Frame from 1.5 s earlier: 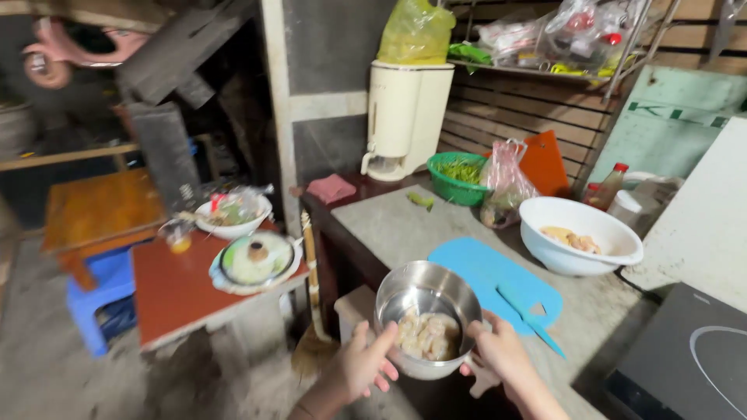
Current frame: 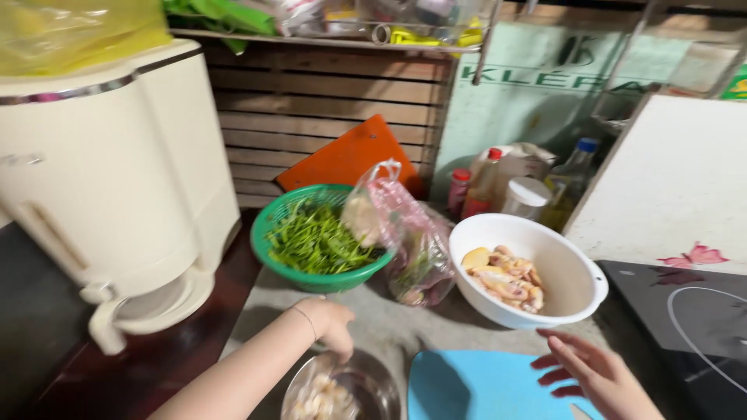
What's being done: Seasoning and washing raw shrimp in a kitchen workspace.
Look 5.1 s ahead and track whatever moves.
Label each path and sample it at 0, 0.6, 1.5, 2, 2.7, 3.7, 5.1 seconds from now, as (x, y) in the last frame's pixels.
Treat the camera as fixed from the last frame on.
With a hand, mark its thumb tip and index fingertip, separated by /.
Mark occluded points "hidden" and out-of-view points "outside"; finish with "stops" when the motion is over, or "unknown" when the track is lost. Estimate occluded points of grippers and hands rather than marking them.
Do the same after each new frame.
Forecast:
small steel pot with handle: (344, 391) hidden hidden outside stops
clear plastic salt jar: (523, 203) (520, 200) (528, 157) (278, 294) outside outside outside
white round jar lid: (530, 190) (526, 187) (548, 114) (262, 237) outside outside (385, 323)
raw peeled shrimp: (323, 400) hidden hidden outside stops
left hand: (338, 365)/(338, 338) (467, 244)/(469, 230) (472, 237)/(420, 186) (309, 322)/(243, 264) outside outside outside/(195, 392)
right hand: (557, 339)/(539, 341) (512, 192)/(554, 180) (525, 135)/(579, 71) (258, 284)/(275, 171) outside outside (376, 334)/(398, 294)

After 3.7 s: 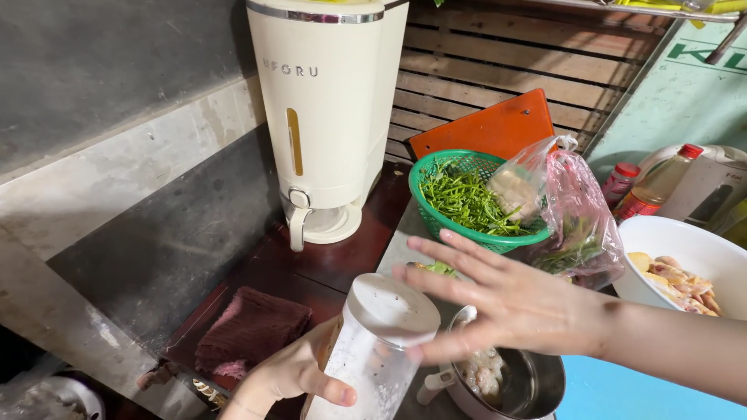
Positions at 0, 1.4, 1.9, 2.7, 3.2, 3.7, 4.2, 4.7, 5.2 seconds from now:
clear plastic salt jar: (369, 362) (433, 337) (519, 304) (461, 332) (447, 333) (432, 335) (416, 325) (406, 302) (425, 310)
white round jar lid: (393, 308) (532, 292) (605, 304) stops
small plastic spoon: hidden hidden hidden hidden hidden (470, 329) (469, 306) (514, 357) (559, 324)
left hand: (339, 394)/(384, 322) (431, 381)/(420, 281) (507, 359)/(498, 249) (456, 376)/(458, 273) (443, 377)/(447, 275) (420, 379)/(422, 274) (401, 369)/(401, 275) (398, 346)/(385, 266) (405, 351)/(405, 268)
right hand: (463, 334)/(403, 346) (512, 301)/(536, 270) (570, 300)/(556, 261) (490, 388)/(483, 377) (474, 356)/(474, 346) (482, 330)/(474, 330) (535, 280)/(522, 293) (557, 383)/(545, 367) (601, 344)/(584, 337)

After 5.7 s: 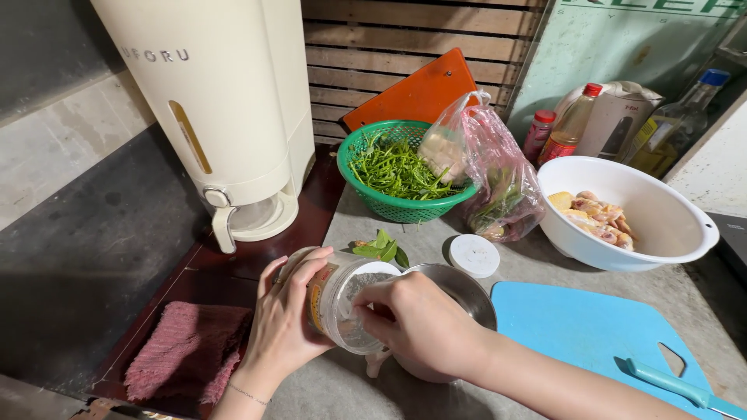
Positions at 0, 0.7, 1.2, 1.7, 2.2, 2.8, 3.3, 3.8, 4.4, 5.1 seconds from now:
clear plastic salt jar: (348, 303) (353, 303) (339, 283) (363, 278) (343, 270) (339, 293) (326, 309) (325, 317) (545, 146) (625, 132)
white round jar lid: (474, 254) (474, 254) (474, 254) (474, 254) (468, 247) (399, 217) (292, 289) (297, 282) (578, 94) (642, 102)
small plastic spoon: (354, 315) (387, 284) (434, 317) (379, 271) (349, 266) (345, 290) hidden hidden hidden hidden
left hand: (351, 330)/(325, 262) (354, 340)/(322, 261) (337, 322)/(304, 255) (359, 319)/(328, 249) (362, 314)/(315, 256) (341, 343)/(326, 274) (333, 345)/(314, 266) (343, 345)/(320, 268) (570, 187)/(502, 103) (493, 212)/(456, 182)
right hand: (368, 322)/(361, 317) (445, 260)/(435, 266) (475, 338)/(465, 325) (428, 261)/(401, 239) (457, 259)/(489, 234) (410, 247)/(402, 195) (343, 326)/(285, 262) (300, 311)/(315, 240) (553, 130)/(557, 67) (613, 118)/(649, 103)

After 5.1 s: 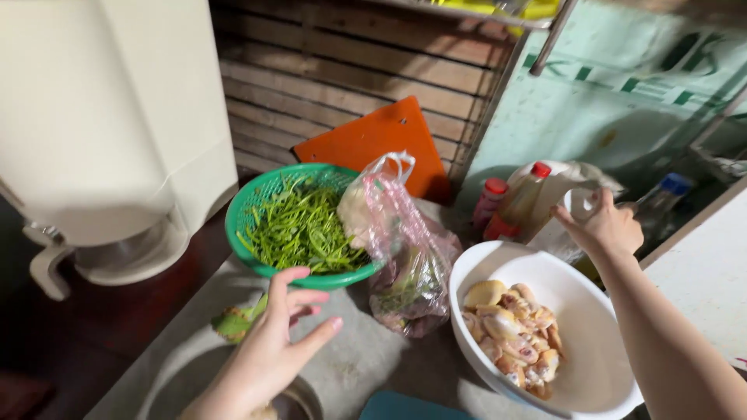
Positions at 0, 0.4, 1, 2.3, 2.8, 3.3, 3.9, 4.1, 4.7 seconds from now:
small steel pot with handle: (286, 402) (286, 402) outside outside outside stops
clear plastic salt jar: (572, 228) (554, 229) (542, 251) stops
white round jar lid: (587, 201) (566, 209) (555, 237) stops
left hand: (337, 330)/(308, 277) (286, 362)/(287, 339) outside/(265, 396) outside/(270, 415) outside outside/(263, 415) outside outside outside
right hand: (555, 211)/(600, 200) (539, 206)/(566, 193) (305, 394)/(310, 387) (297, 399)/(305, 391) (300, 395)/(306, 390) (300, 395)/(304, 390) (300, 399)/(302, 394) (298, 392)/(309, 381) (299, 397)/(303, 398)

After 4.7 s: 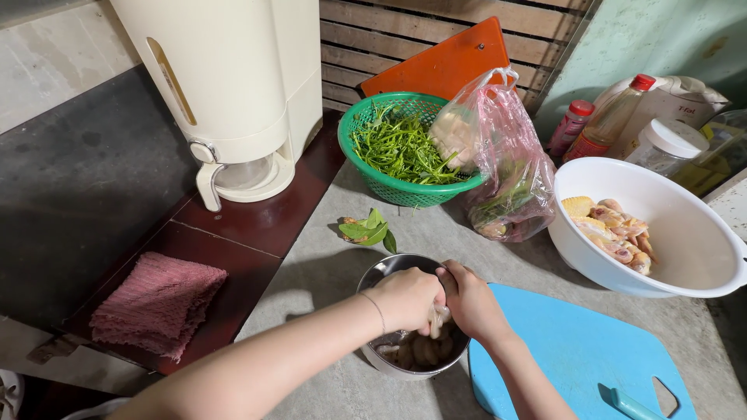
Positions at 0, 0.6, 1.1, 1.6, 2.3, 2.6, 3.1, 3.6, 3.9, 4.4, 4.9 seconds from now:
raw peeled shrimp: (427, 336) (428, 353) (416, 336) (424, 340) (432, 339) (413, 346) (434, 336) (422, 346) (429, 338) (410, 342) (433, 336)
left hand: (423, 329)/(432, 315) (407, 352)/(424, 354) (401, 351)/(388, 291) (416, 333)/(416, 324) (417, 345)/(432, 327) (392, 332)/(409, 347) (410, 342)/(405, 318) (430, 330)/(417, 291) (409, 356)/(435, 343) (405, 310)/(425, 314) (410, 347)/(410, 317)

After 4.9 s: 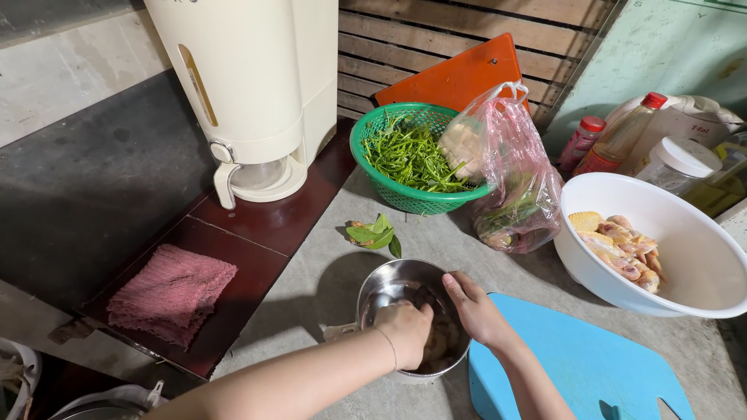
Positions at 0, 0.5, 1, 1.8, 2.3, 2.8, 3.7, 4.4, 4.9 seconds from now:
raw peeled shrimp: (433, 339) (414, 342) (420, 355) (434, 340) (430, 340) (402, 341) (421, 336) (425, 348) (425, 336)
left hand: (410, 349)/(411, 320) (427, 314)/(422, 292) (406, 353)/(416, 357) (417, 341)/(408, 338) (419, 356)/(421, 312) (404, 324)/(408, 334) (427, 303)/(438, 305) (421, 339)/(429, 341) (396, 355)/(399, 298)

